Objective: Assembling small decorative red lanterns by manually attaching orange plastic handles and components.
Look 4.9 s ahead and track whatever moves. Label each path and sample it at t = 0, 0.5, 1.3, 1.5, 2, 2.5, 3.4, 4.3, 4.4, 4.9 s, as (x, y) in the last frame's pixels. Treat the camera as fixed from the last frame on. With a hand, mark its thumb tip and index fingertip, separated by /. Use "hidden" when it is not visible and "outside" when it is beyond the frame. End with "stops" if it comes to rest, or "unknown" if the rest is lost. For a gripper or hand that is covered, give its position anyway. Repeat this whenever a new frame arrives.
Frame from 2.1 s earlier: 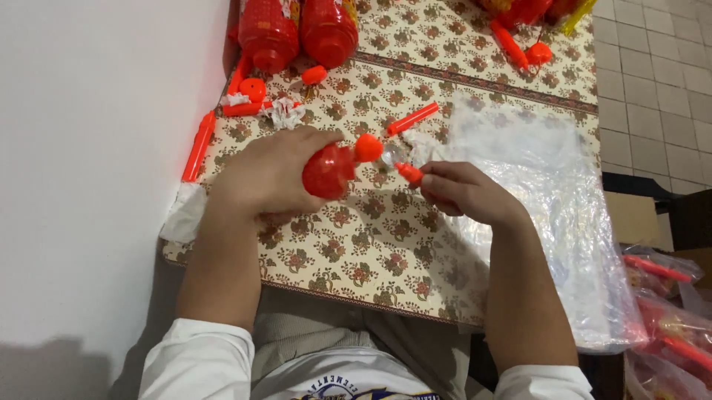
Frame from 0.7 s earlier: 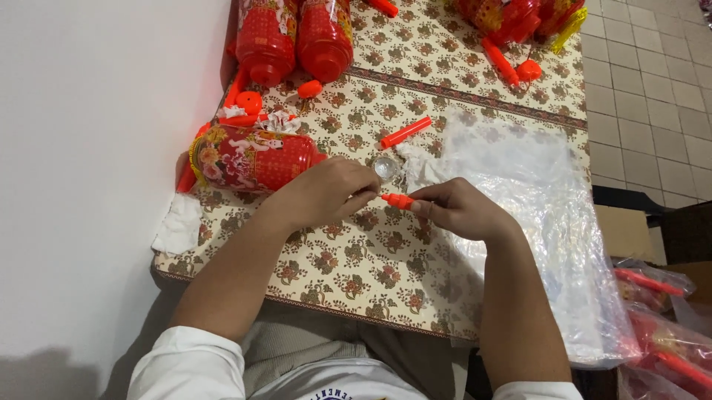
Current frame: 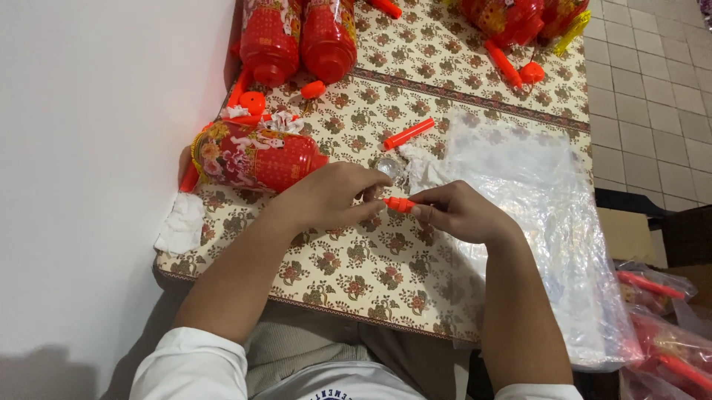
red decorated lantern: (258, 157) (258, 157) (258, 157) (303, 174) (364, 186) (380, 188) (266, 169) (271, 159) stops
orange handle tube: (414, 208) (413, 211) (432, 190) (446, 172) (449, 174) (440, 174) (408, 206) (404, 217) (404, 213) (409, 210)
orange handle tip cap: (394, 203) (394, 208) (413, 183) (433, 162) (450, 143) (440, 144) (388, 198) (383, 214) (382, 211) (383, 207)
round orange lantern lid: hidden hidden (359, 177) (386, 170) (421, 101) (425, 93) (373, 166) stops
left hand: (382, 203)/(381, 192) (389, 218)/(394, 205) (377, 198)/(370, 152) (352, 225)/(343, 137) (377, 205)/(370, 131) (375, 164)/(387, 125) (354, 221)/(364, 149) (394, 224)/(374, 228) (392, 219)/(369, 227) (392, 210)/(362, 220)
right hand: (411, 207)/(402, 211) (408, 218)/(397, 215) (431, 187)/(420, 192) (451, 171)/(433, 182) (458, 166)/(433, 160) (447, 171)/(425, 163) (406, 204)/(399, 216) (400, 216)/(394, 224) (398, 217)/(392, 214) (392, 218)/(387, 206)

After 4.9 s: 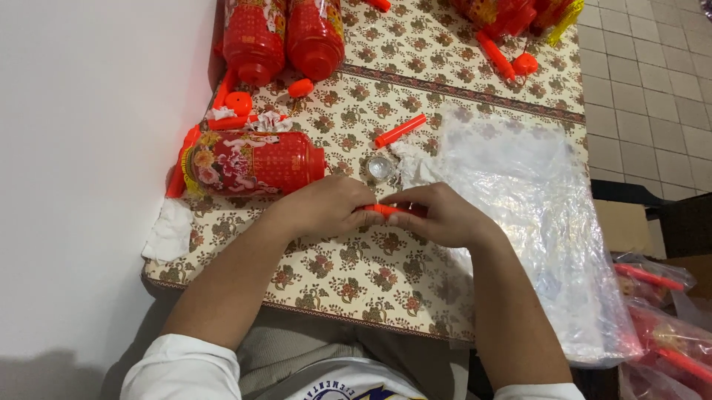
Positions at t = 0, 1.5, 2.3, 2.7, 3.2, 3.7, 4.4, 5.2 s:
orange handle tube: (400, 211) (401, 211) (398, 211) (397, 210) (398, 209) (401, 210) (409, 200) (402, 196)
orange handle tip cap: (374, 209) (372, 210) (372, 211) (370, 208) (370, 209) (372, 213) (383, 193) (379, 190)
left hand: (382, 212)/(353, 223) (369, 217)/(352, 228) (371, 219)/(354, 225) (368, 219)/(351, 222) (368, 218)/(355, 222) (375, 227)/(366, 226) (380, 205)/(376, 196) (374, 198)/(374, 193)
right hand: (384, 220)/(379, 207) (390, 220)/(386, 209) (389, 208)/(388, 219) (388, 207)/(385, 215) (389, 208)/(387, 213) (387, 219)/(386, 204) (389, 213)/(392, 192) (389, 208)/(389, 191)

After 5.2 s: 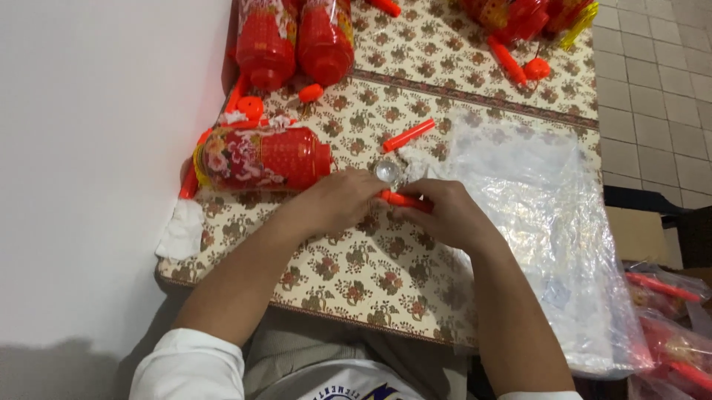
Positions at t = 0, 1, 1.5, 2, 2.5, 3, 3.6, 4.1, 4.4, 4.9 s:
orange handle tube: (408, 201) (406, 202) (407, 201) (410, 201) (416, 200) (410, 196) (429, 180) (439, 172) (435, 175) (412, 169)
orange handle tip cap: (385, 194) (385, 194) (382, 196) (381, 196) (367, 233) stops
black and orange battery: hidden hidden hidden hidden hidden hidden hidden (395, 187) (385, 164) (380, 151)
left hand: (380, 203)/(381, 197) (384, 205)/(378, 203) (383, 206)/(381, 199) (382, 209)/(383, 198) (396, 203)/(396, 179) (396, 179)/(402, 198) (393, 183)/(393, 198) (392, 195)/(393, 195) (377, 157)/(386, 174) (367, 149)/(382, 151)
right hand: (395, 213)/(396, 195) (398, 206)/(395, 193) (397, 210)/(396, 191) (401, 208)/(398, 191) (402, 210)/(399, 191) (402, 205)/(407, 170) (428, 182)/(449, 147) (436, 171)/(461, 145) (428, 173)/(450, 175) (422, 180)/(427, 133)

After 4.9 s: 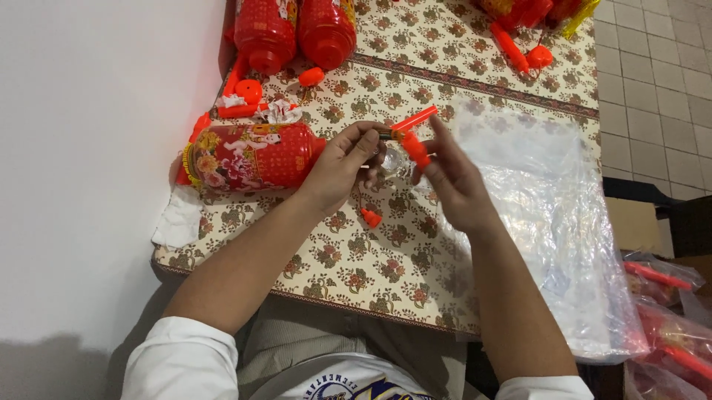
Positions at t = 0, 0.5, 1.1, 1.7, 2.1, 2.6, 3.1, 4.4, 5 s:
orange handle tube: (419, 153) (431, 174) (419, 178) (400, 190) (404, 185) (397, 190) (405, 184) (416, 180) (416, 186)
orange handle tip cap: (372, 218) (372, 218) (372, 218) (372, 218) (372, 218) (372, 218) (372, 218) (380, 167) (386, 178)
black and orange battery: (387, 134) (405, 169) (400, 167) (395, 167) hidden hidden hidden hidden hidden
blue battery: hidden hidden (372, 165) (368, 159) (370, 152) (395, 170) (401, 170) hidden hidden
left hand: (375, 132)/(388, 135) (400, 179)/(404, 191) (403, 170)/(408, 161) (398, 161)/(401, 149) (390, 152)/(398, 139) (401, 162)/(403, 148) (400, 159)/(409, 146) (381, 169)/(390, 159) (393, 187)/(392, 186)
right hand: (429, 164)/(435, 115) (401, 182)/(395, 171) (398, 189)/(393, 190) (387, 196)/(381, 203) (390, 192)/(380, 197) (385, 199)/(381, 207) (389, 193)/(387, 204) (402, 188)/(403, 169) (395, 194)/(398, 177)

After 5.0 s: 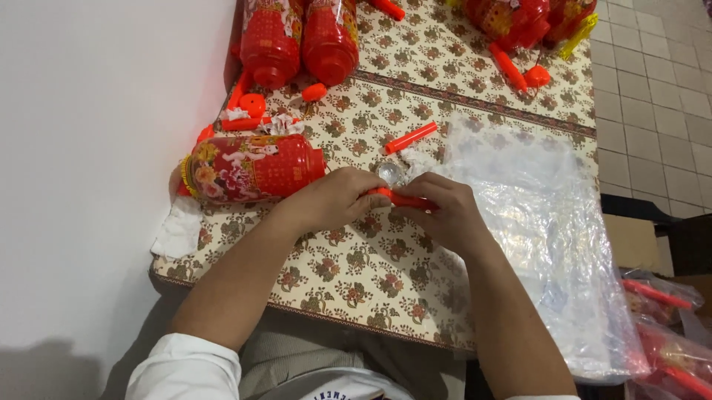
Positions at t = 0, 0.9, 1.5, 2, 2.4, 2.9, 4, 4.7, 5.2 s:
red decorated lantern: (254, 169) (254, 169) (254, 169) (254, 169) (254, 169) (254, 169) (254, 169) (356, 160) (394, 164)
orange handle tube: (412, 201) (406, 201) (405, 203) (406, 204) (402, 203) (403, 201) (409, 191) (460, 165) (455, 165)
orange handle tip cap: (382, 193) (379, 196) (378, 198) (377, 196) (380, 198) (382, 198) (391, 186) (471, 131) (466, 137)
round orange lantern lid: hidden hidden hidden hidden hidden hidden hidden (419, 119) (434, 88)
left hand: (389, 202)/(388, 200) (383, 206)/(389, 194) (380, 209)/(382, 197) (377, 206)/(383, 194) (379, 208)/(387, 195) (382, 208)/(387, 193) (384, 201)/(390, 185) (371, 199)/(344, 123) (357, 175)/(389, 133)
right hand: (391, 208)/(394, 192) (401, 200)/(403, 197) (398, 208)/(399, 200) (393, 214)/(398, 199) (397, 201)/(394, 205) (399, 201)/(394, 202) (407, 202)/(400, 195) (467, 167)/(444, 149) (464, 175)/(434, 169)

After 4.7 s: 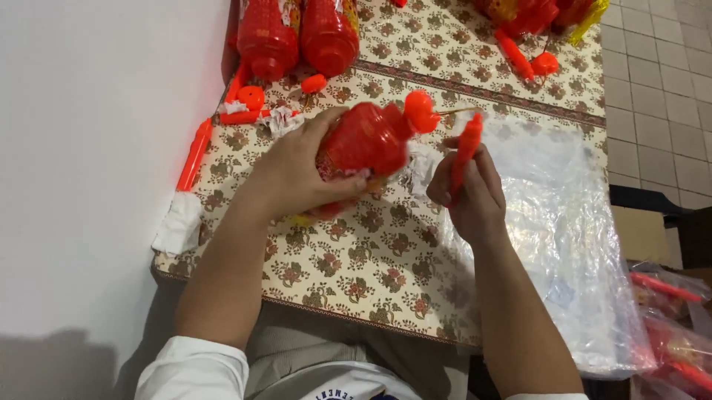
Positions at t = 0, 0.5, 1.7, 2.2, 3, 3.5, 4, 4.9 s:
red decorated lantern: (353, 156) (388, 168) (376, 182) (378, 182) (371, 181) (359, 179) (289, 162) (271, 155)
orange handle tube: (464, 159) (458, 159) (466, 173) (475, 162) (463, 164) (450, 160) (417, 176) (412, 205)
orange handle tip cap: (475, 123) (470, 130) (477, 143) (488, 133) (469, 140) (452, 137) (403, 162) (393, 196)
round orange lantern lid: (421, 111) (436, 78) (426, 107) (436, 109) (421, 95) (427, 103) (377, 145) hidden
left hand: (371, 194)/(344, 116) (357, 170)/(390, 126) (339, 144)/(375, 122) (342, 148)/(384, 130) (329, 136)/(377, 136) (370, 181)/(371, 122) (318, 201)/(325, 134) (405, 200)/(381, 203)
right hand: (470, 161)/(447, 142) (467, 169)/(437, 163) (484, 169)/(449, 175) (486, 163)/(458, 167) (472, 164)/(445, 175) (455, 159)/(432, 168) (419, 179)/(405, 184) (410, 198)/(404, 223)

